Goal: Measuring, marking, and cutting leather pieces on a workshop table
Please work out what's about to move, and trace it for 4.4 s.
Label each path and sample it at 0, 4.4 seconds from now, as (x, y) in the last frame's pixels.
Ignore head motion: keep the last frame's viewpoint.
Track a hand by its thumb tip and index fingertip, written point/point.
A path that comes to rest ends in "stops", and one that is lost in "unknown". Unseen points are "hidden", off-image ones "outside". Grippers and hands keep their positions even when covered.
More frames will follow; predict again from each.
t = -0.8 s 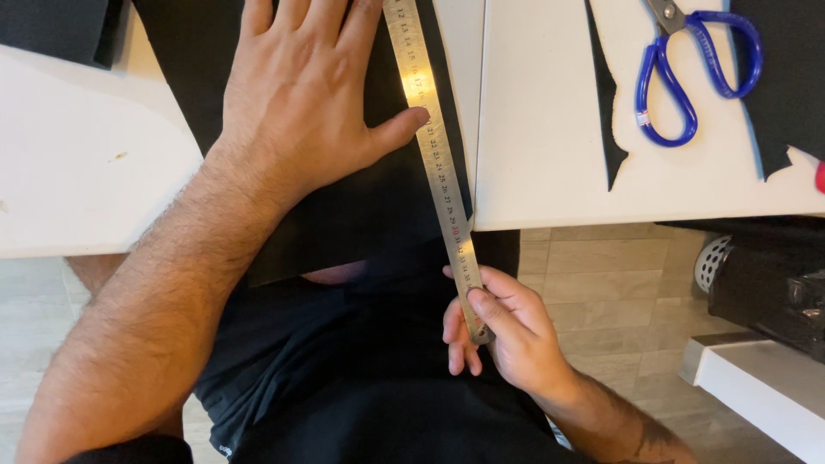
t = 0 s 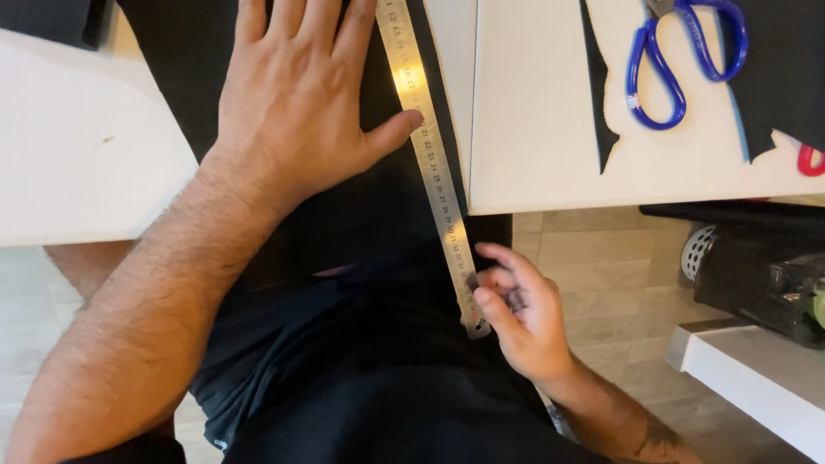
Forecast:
black rectangular leather piece: (355, 180) (317, 143)
steel ruler: (425, 135) (403, 96)
left hand: (423, 115)/outside (404, 79)/outside
right hand: (478, 290)/(480, 249) (533, 191)/(517, 177)

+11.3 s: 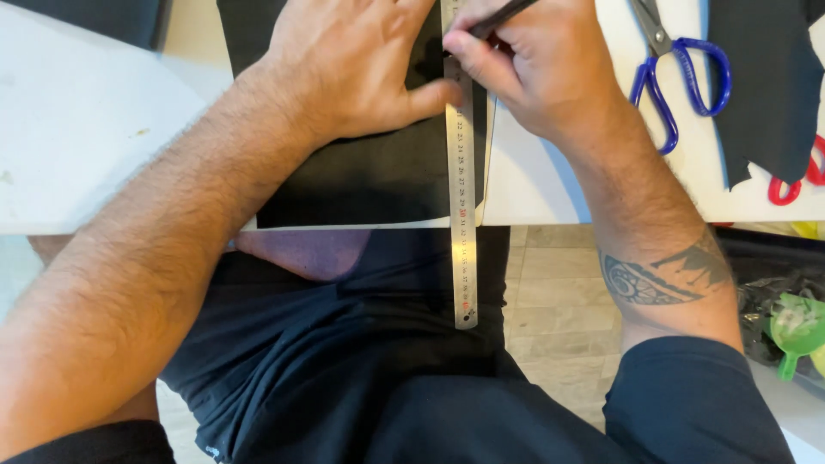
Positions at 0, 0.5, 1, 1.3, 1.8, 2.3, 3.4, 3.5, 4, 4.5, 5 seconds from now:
black rectangular leather piece: (361, 148) (361, 148) (361, 148) (361, 148) (361, 148) (361, 148) (361, 148) (361, 148) (361, 148) (369, 28) (364, 36)
steel ruler: hidden (460, 110) (458, 93) (458, 90) (460, 93) (455, 99) (454, 96) (457, 93) (458, 103) outside (557, 1)
black pencil: (500, 18) outside outside outside outside outside hidden hidden outside stops
right hand: (452, 33)/(456, 41) outside outside outside outside outside outside outside (451, 303)/(501, 254) (574, 98)/(602, 43) (699, 88)/(755, 47)

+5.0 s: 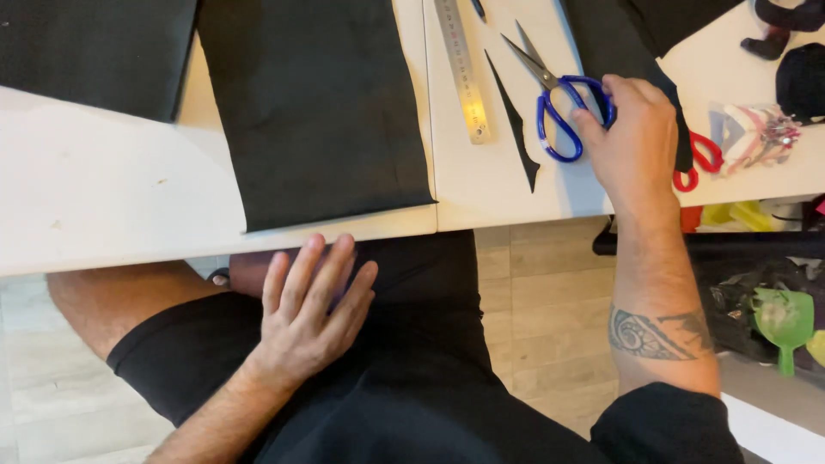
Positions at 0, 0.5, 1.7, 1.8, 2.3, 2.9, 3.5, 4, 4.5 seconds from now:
black rectangular leather piece: (320, 90) (320, 90) (349, 193) (350, 196) (353, 202) stops
blue-handled scissors: (556, 90) (553, 100) (455, 294) (450, 289) (445, 286) (443, 286) (440, 288) stops
left hand: (369, 291)/(373, 264) (325, 197)/(398, 238) (420, 254)/(429, 282) (425, 256)/(430, 282) (420, 257)/(428, 280) (414, 259)/(426, 283) (411, 259)/(422, 282) (409, 260)/(421, 284) (403, 257)/(413, 283)
right hand: (579, 109)/(608, 76) (561, 138)/(577, 109) (452, 338)/(429, 304) (443, 331)/(429, 313) (437, 322)/(433, 320) (434, 306)/(436, 320) (431, 307)/(431, 314) (427, 310)/(423, 305) (424, 310)/(419, 303)

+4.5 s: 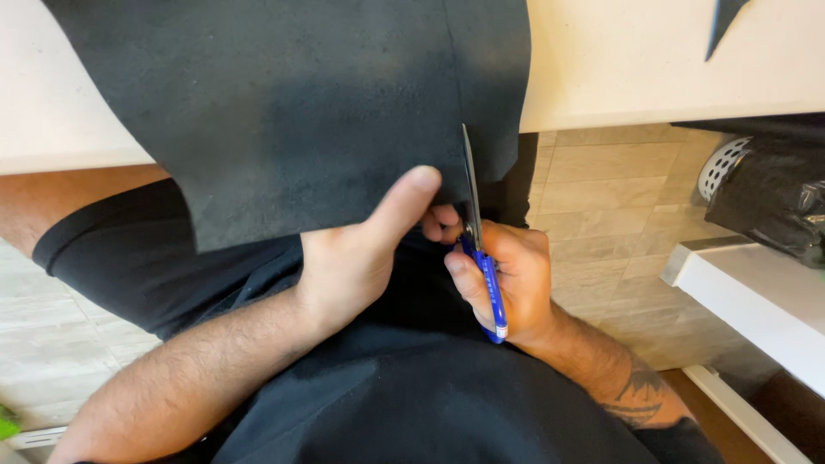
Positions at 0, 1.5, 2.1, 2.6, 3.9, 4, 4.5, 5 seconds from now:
black rectangular leather piece: (307, 84) (312, 100) (300, 89) (276, 112) (270, 123) stops
left hand: (426, 174)/(438, 219) (416, 186)/(418, 257) (247, 230)/(90, 224) (300, 268)/(231, 133) (296, 284)/(227, 170) (296, 285)/(228, 172) stops
right hand: (451, 256)/(444, 234) (447, 240)/(442, 240) (455, 249)/(466, 264) (462, 267)/(461, 257) (449, 262)/(474, 271) (449, 262)/(471, 274) (449, 263)/(474, 278) (451, 263)/(488, 282)

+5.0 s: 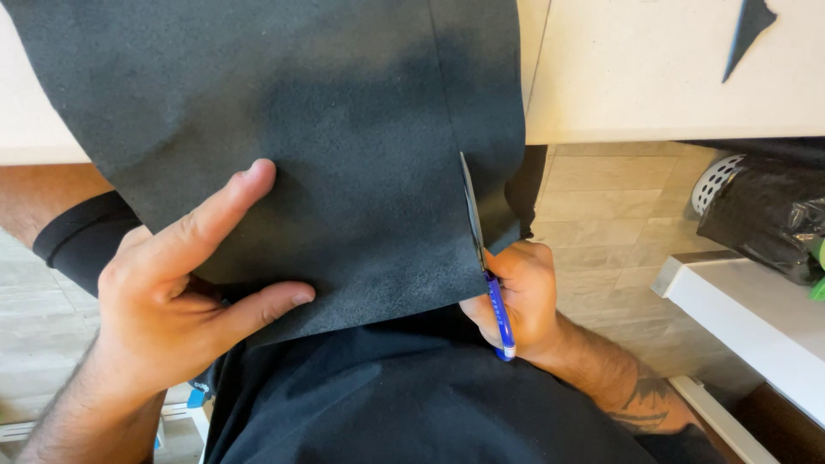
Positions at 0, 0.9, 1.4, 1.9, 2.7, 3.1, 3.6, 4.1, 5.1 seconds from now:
black rectangular leather piece: (297, 129) (302, 138) (301, 137) (299, 136) (325, 155) (321, 151) (280, 151) (274, 156) (270, 165)
left hand: (307, 292)/(252, 179) (315, 304)/(275, 194) (312, 305)/(273, 199) (309, 308)/(273, 199) (319, 335)/(293, 215) (309, 333)/(270, 210) (261, 227)/(154, 81) (271, 255)/(180, 127) (265, 273)/(169, 148)
right hand: (462, 274)/(496, 294) (463, 296)/(492, 285) (451, 283)/(480, 281) (458, 274)/(480, 283) (458, 263)/(476, 280) (462, 258)/(491, 281) (456, 280)/(486, 287) (449, 286)/(470, 279) (443, 288)/(476, 292)

